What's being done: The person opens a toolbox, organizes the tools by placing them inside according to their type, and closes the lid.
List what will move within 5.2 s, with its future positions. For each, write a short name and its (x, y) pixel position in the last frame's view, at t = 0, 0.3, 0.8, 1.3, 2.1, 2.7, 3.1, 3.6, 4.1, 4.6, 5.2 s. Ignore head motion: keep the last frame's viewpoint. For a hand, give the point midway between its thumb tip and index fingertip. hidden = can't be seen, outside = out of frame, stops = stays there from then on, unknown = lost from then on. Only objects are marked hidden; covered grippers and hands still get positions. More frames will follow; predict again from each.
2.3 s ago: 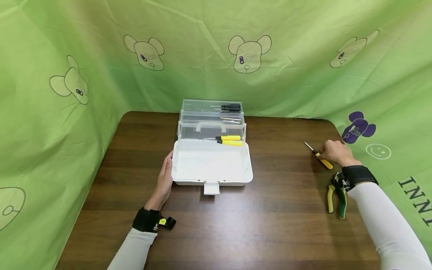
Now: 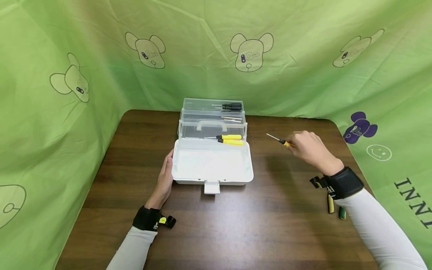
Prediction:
orange-yellow handled screwdriver: (285, 143) (272, 140) (248, 138) (226, 137) (226, 136) (222, 132) (223, 126) stops
right hand: (292, 146) (279, 142) (256, 141) (233, 139) (229, 146) (234, 143) (246, 141) (266, 144) (289, 159) (313, 172) (336, 179)

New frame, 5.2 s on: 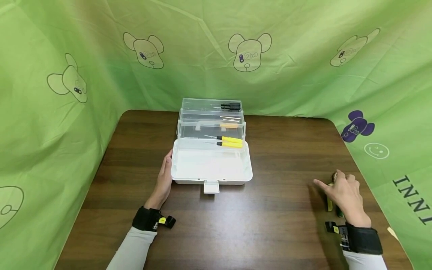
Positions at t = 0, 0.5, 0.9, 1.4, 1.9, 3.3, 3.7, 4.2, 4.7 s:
green and yellow pliers: (335, 193) (335, 193) (335, 193) (335, 192) (335, 192) (323, 187) (307, 174) (272, 162) (237, 154)
right hand: (334, 177) (339, 188) (338, 197) (339, 198) (338, 197) (330, 195) (313, 179) (280, 165) (247, 157)

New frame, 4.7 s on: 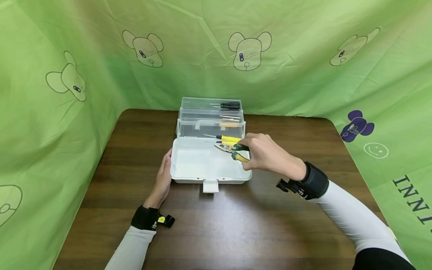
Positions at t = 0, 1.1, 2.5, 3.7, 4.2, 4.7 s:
green and yellow pliers: (236, 152) (211, 163) (210, 170) (214, 168) stops
right hand: (247, 156) (224, 166) (219, 170) (233, 130) (256, 107) (261, 104)

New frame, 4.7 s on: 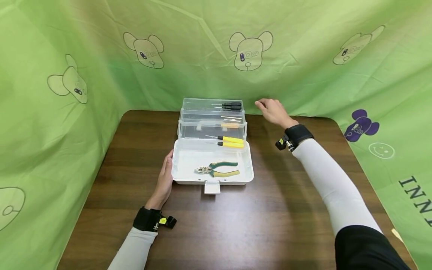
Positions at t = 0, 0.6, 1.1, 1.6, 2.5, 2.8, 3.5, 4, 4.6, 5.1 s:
right hand: (262, 104) (251, 108) (248, 110) (247, 108) (252, 97) (254, 94) (252, 93) (247, 104) (245, 123) (245, 144)

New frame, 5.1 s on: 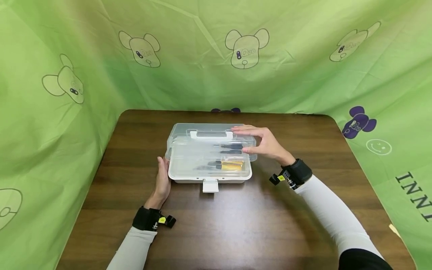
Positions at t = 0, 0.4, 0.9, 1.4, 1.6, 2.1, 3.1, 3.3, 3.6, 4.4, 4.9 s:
right hand: (243, 142) (243, 155) (239, 166) (240, 165) (240, 167) (229, 201) (216, 191) (214, 190) (213, 189) (214, 184) (214, 183)

